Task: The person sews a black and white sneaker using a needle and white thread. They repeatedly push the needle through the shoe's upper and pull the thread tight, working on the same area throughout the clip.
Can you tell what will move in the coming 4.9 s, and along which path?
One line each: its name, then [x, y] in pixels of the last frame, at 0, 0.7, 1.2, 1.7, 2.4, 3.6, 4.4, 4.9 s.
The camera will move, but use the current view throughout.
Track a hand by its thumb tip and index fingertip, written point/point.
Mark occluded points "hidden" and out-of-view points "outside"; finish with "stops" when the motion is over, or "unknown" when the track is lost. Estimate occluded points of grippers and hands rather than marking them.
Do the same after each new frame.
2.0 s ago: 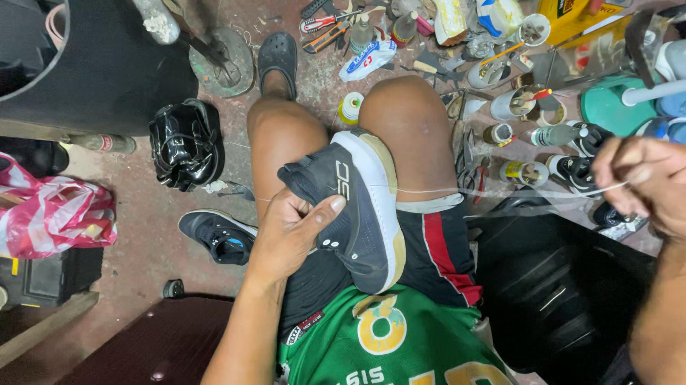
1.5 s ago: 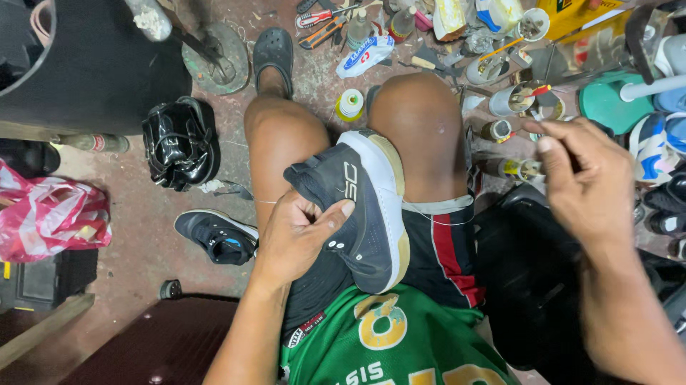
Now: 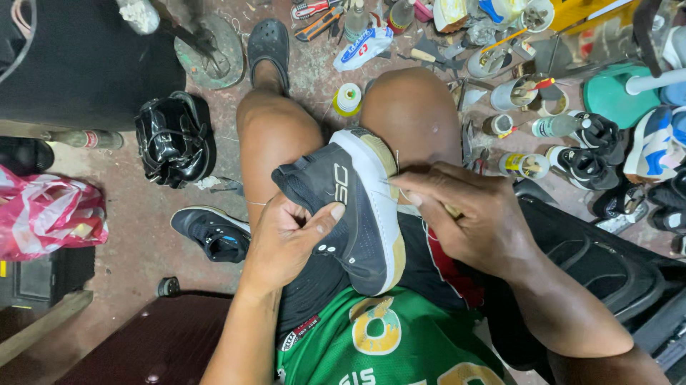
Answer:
black and white sneaker: [349, 209] [351, 208] [355, 206] [348, 204] [367, 212] [358, 211] stops
stitching awl needle: [418, 195] [390, 190] [386, 182] [410, 182] [443, 182] hidden hidden [415, 176]
white thread: [394, 200] [256, 203] [263, 203] [258, 206] [271, 207] [272, 202] [252, 218] [416, 221]
left hand: [340, 210]/[341, 198] [342, 210]/[340, 192] [351, 210]/[347, 210] [345, 207]/[348, 197] [180, 225]/[183, 221] [332, 205]/[336, 201] [328, 216]/[328, 221] [335, 210]/[329, 221]
right hand: [416, 199]/[398, 180] [415, 202]/[393, 180] [421, 208]/[392, 182] [404, 189]/[393, 175] [425, 184]/[422, 178] [410, 196]/[410, 184] [407, 203]/[397, 186] [403, 188]/[450, 170]

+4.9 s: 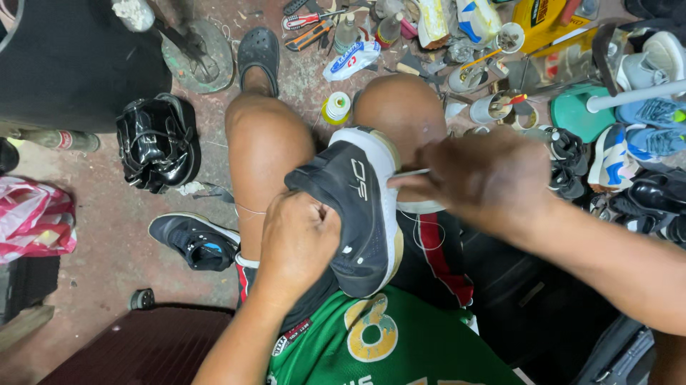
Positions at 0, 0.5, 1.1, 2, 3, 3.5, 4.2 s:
black and white sneaker: [354, 206] [352, 206] [366, 189] [366, 202] [360, 202] stops
stitching awl needle: [413, 173] [434, 180] [424, 205] [406, 228] [597, 76] [398, 170] hidden
white thread: [413, 217] [406, 178] [405, 202] [393, 216] [461, 160] [400, 207] [414, 137]
left hand: [333, 208]/[326, 219] [300, 220]/[286, 204] [383, 188]/[378, 178] [349, 204]/[370, 156] [405, 219]/[386, 122] [405, 218]/[375, 113] [413, 213]/[377, 108]
right hand: [401, 185]/[445, 168] [434, 182]/[464, 180] [398, 224]/[414, 197] [415, 234]/[418, 224] [566, 76]/[564, 78] [365, 178]/[371, 162] [540, 118]/[526, 106]

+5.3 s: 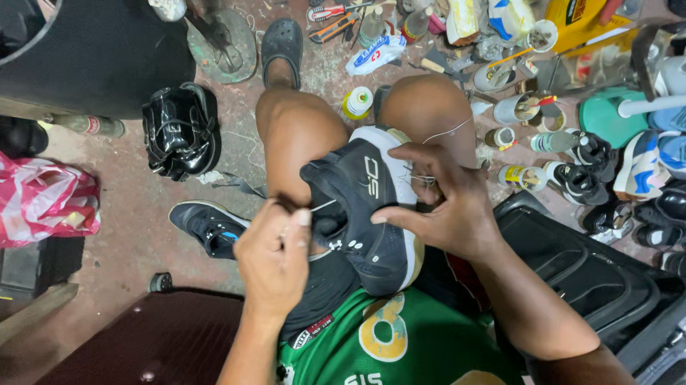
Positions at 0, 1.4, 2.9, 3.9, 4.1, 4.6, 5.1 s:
black and white sneaker: [370, 205] [370, 201] [356, 199] [370, 206] stops
stitching awl needle: [421, 179] [419, 180] [374, 181] [458, 194] [475, 197] [415, 179] [414, 174]
white thread: [324, 205] [324, 211] [303, 204] [446, 152] stops
left hand: [301, 209]/[287, 236] [337, 205]/[331, 211] [331, 206]/[310, 229] [363, 206]/[366, 192] [367, 208]/[367, 185] [368, 207]/[360, 208] [371, 205]/[366, 202]
right hand: [376, 218]/[401, 151] [376, 221]/[391, 153] [366, 170]/[377, 178] [549, 151]/[533, 129] [459, 190]/[442, 170] [442, 198]/[417, 175] [444, 192]/[421, 172]

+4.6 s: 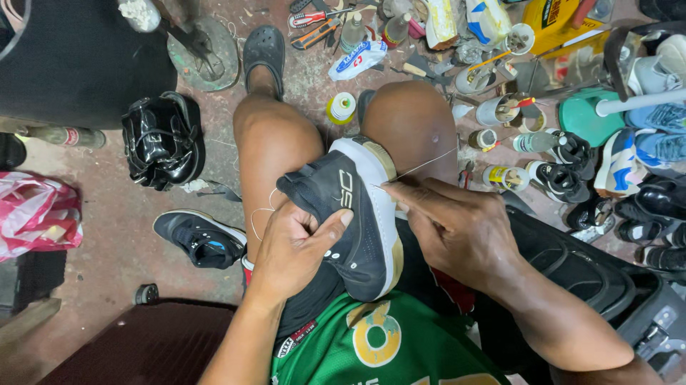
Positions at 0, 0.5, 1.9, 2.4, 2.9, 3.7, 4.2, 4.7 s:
black and white sneaker: [353, 214] [352, 213] [369, 214] [384, 210] [381, 210] [355, 214] stops
stitching awl needle: [390, 189] [388, 185] [445, 181] [467, 182] [465, 184] hidden hidden hidden
white thread: [427, 163] [421, 161] [271, 209] [264, 221] [335, 214] [242, 219] [248, 215] [252, 213]
left hand: [346, 217]/[339, 218] [350, 215]/[344, 212] [176, 224]/[197, 225] [158, 199]/[108, 167] [298, 233]/[291, 233] [327, 208]/[336, 205] [327, 206]/[349, 190] [332, 212]/[335, 211]
right hand: [417, 207]/[392, 185] [418, 202]/[395, 183] [429, 185]/[425, 168] [449, 183]/[449, 177] [448, 184]/[441, 179] [413, 213]/[411, 190] [408, 202]/[406, 188] [428, 199]/[414, 179]

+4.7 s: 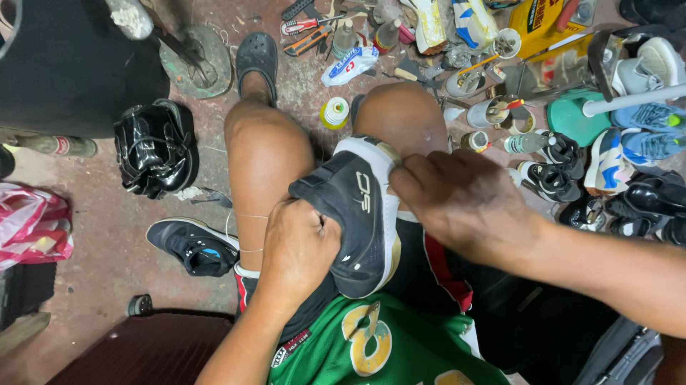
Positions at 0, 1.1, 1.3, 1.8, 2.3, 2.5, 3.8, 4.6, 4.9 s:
black and white sneaker: [356, 214] [340, 183] [366, 202] [355, 190] [349, 203] [349, 204] [344, 212] stops
stitching awl needle: hidden [455, 190] [458, 194] [464, 204] [566, 84] [543, 97] [393, 176] [439, 165] [553, 95]
white thread: [249, 217] [413, 176] [406, 205] [401, 205] [446, 137] [409, 151] [236, 219] [397, 179] [411, 161]
left hand: [329, 214]/[332, 214] [389, 213]/[394, 189] [378, 194]/[376, 187] [397, 213]/[404, 143] [414, 236]/[364, 125] [419, 235]/[359, 122] [148, 230]/[143, 262] [299, 210]/[270, 232] [293, 210]/[263, 238]
right hand: [424, 200]/[409, 180] [423, 188]/[465, 184] [397, 225]/[406, 192] [430, 216]/[435, 211] [553, 60]/[555, 63] [556, 117]/[546, 102] [351, 206]/[370, 147] [444, 179]/[441, 167] [543, 119]/[546, 77]

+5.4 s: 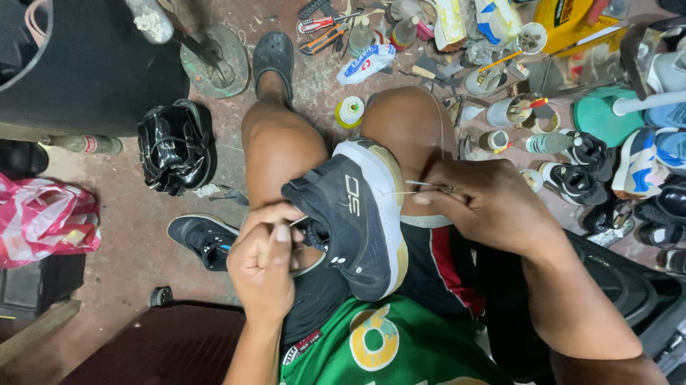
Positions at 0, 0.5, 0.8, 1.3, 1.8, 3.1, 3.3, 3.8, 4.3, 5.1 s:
black and white sneaker: [354, 216] [351, 216] [340, 218] [350, 216] [355, 218] [363, 220] stops
stitching awl needle: [437, 187] [400, 196] [449, 186] [520, 171] [580, 158] [407, 206] [405, 203] [406, 196] hidden hidden
white thread: [399, 194] [310, 227] [303, 223] [292, 217] [472, 157] [269, 210] [269, 209] [280, 209] [284, 211] [283, 204]
left hand: [281, 224]/[278, 258] [323, 226]/[306, 224] [316, 223]/[285, 253] [289, 219]/[278, 236] [304, 230]/[302, 212] [366, 234]/[366, 228] [368, 235]/[367, 233] [374, 230]/[375, 228] [369, 218]/[363, 228] [360, 207]/[342, 219]
right hand: [421, 200]/[431, 188] [369, 196]/[378, 203] [331, 195]/[347, 200] [390, 139]/[392, 160] [590, 113]/[584, 137] [438, 225]/[416, 203] [437, 223]/[417, 199] [446, 227]/[415, 194] [427, 209]/[406, 194] [403, 190]/[384, 172]

